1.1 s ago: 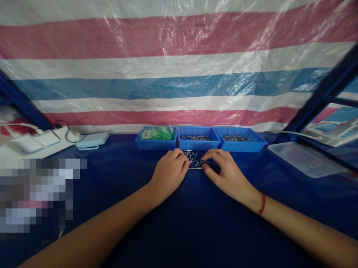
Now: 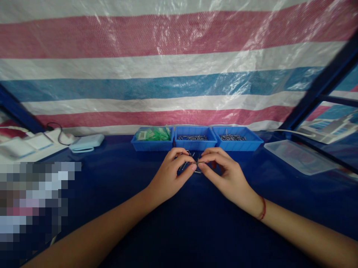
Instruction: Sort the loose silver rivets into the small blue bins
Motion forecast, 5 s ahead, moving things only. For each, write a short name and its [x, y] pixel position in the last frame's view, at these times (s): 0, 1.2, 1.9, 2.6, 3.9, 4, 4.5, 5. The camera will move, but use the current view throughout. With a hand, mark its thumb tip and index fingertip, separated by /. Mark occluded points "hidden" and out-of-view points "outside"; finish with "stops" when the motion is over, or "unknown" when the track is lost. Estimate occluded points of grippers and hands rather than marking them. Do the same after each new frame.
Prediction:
silver rivet: [197, 172] [197, 172] [195, 165] [194, 166] hidden hidden hidden hidden
silver rivet: hidden hidden hidden hidden [203, 178] [203, 178] [199, 167] [196, 167]
left hand: [193, 166]/[195, 165] [191, 172]/[192, 174] [193, 166]/[194, 165] [191, 164]/[194, 165] [196, 176]/[196, 177] [195, 175]/[194, 177] [195, 169]/[193, 166] [193, 167]/[194, 168]
right hand: [200, 165]/[199, 164] [224, 143]/[224, 142] [196, 170]/[193, 173] [199, 168]/[197, 171] [221, 143]/[221, 136] [211, 153]/[210, 150] [198, 170]/[197, 175] [197, 171]/[195, 176]

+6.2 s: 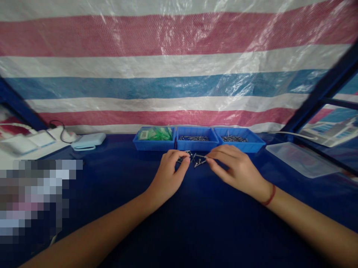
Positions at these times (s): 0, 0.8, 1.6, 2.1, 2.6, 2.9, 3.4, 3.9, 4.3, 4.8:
silver rivet: hidden hidden [189, 181] [187, 175] [198, 165] [198, 167] [199, 165] [194, 164] [236, 125] hidden
left hand: [188, 159]/[190, 159] [184, 166]/[183, 168] [187, 169]/[189, 169] [191, 176]/[183, 180] [193, 167]/[194, 172] [195, 167]/[196, 174] [199, 170]/[200, 172] [194, 166]/[193, 165] [199, 177]/[209, 171] [201, 179]/[200, 178]
right hand: [211, 160]/[208, 161] [207, 163]/[205, 163] [200, 173]/[194, 171] [203, 167]/[198, 167] [203, 165]/[201, 166] [203, 165]/[202, 167] [203, 167]/[202, 167] [203, 167]/[198, 166] [240, 131]/[238, 133] [225, 143]/[223, 137]

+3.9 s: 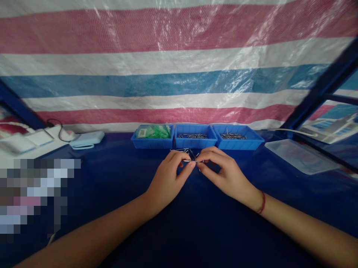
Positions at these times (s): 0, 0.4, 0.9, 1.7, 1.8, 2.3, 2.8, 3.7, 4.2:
silver rivet: [191, 162] [234, 122] hidden hidden hidden hidden hidden hidden hidden
left hand: [192, 164]/[191, 163] [197, 174]/[207, 169] [199, 176]/[198, 175] [190, 163]/[191, 166] [191, 164]/[191, 166] [195, 167]/[195, 167] [192, 165]/[191, 163] [198, 177]/[199, 178] [191, 169]/[197, 162]
right hand: [201, 164]/[195, 164] [239, 128]/[236, 130] [223, 140]/[221, 135] [202, 163]/[196, 161] [199, 165]/[195, 162] [199, 164]/[195, 162] [198, 164]/[194, 163] [225, 138]/[225, 133] [199, 175]/[196, 177]

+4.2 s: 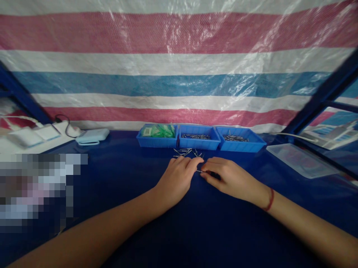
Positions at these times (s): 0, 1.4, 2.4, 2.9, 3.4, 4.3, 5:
silver rivet: [200, 171] [198, 163] [234, 134] hidden hidden hidden hidden
silver rivet: hidden hidden hidden [191, 163] [194, 164] [200, 162] [200, 161]
left hand: [195, 168]/[201, 161] [195, 161]/[197, 160] [195, 159]/[198, 152] [186, 157]/[191, 154] [190, 162]/[190, 164] [197, 161]/[198, 162] [196, 162]/[198, 161]
right hand: [203, 174]/[200, 176] [199, 167]/[195, 168] [241, 134]/[239, 135] [253, 131]/[251, 132] [205, 165]/[200, 162] [202, 166]/[199, 170] [203, 165]/[200, 166]

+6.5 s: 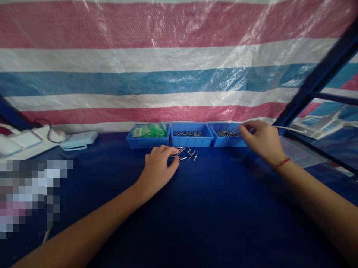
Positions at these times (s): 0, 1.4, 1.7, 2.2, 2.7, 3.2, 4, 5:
silver rivet: [182, 159] [194, 160] [189, 159] [205, 134] hidden hidden hidden hidden
silver rivet: hidden hidden hidden [187, 162] [187, 162] [195, 164] [192, 163] [196, 157]
left hand: [177, 158]/[180, 154] [192, 164]/[195, 163] [190, 162]/[192, 160] [183, 157]/[185, 148] [181, 164]/[181, 164] [187, 162]/[188, 165] [189, 161]/[191, 163] [188, 160]/[191, 158]
right hand: [240, 127]/[238, 131] [196, 162]/[194, 160] [196, 161]/[194, 160] [216, 141]/[214, 145] [239, 129]/[238, 130] [196, 167]/[193, 170] [193, 168]/[191, 175] [200, 160]/[196, 161]

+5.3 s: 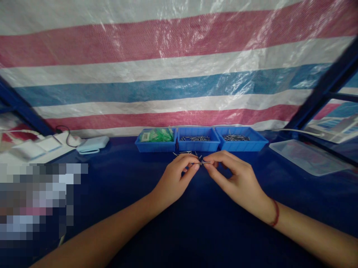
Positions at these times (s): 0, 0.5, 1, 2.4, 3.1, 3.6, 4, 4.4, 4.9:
silver rivet: hidden hidden hidden [199, 165] [198, 167] [203, 162] [207, 155] hidden hidden
left hand: [197, 166]/[201, 166] [192, 164]/[194, 155] [181, 160]/[185, 157] [195, 164]/[196, 166] [195, 165]/[197, 166] [195, 165]/[197, 167] [195, 166]/[196, 157] [208, 188]/[215, 180] [203, 183]/[208, 175]
right hand: [208, 166]/[203, 164] [249, 126]/[249, 127] [235, 136]/[233, 138] [201, 170]/[199, 176] [201, 171]/[199, 174] [208, 164]/[203, 163] [216, 158]/[214, 159] [256, 130]/[256, 135] [215, 159]/[212, 161]

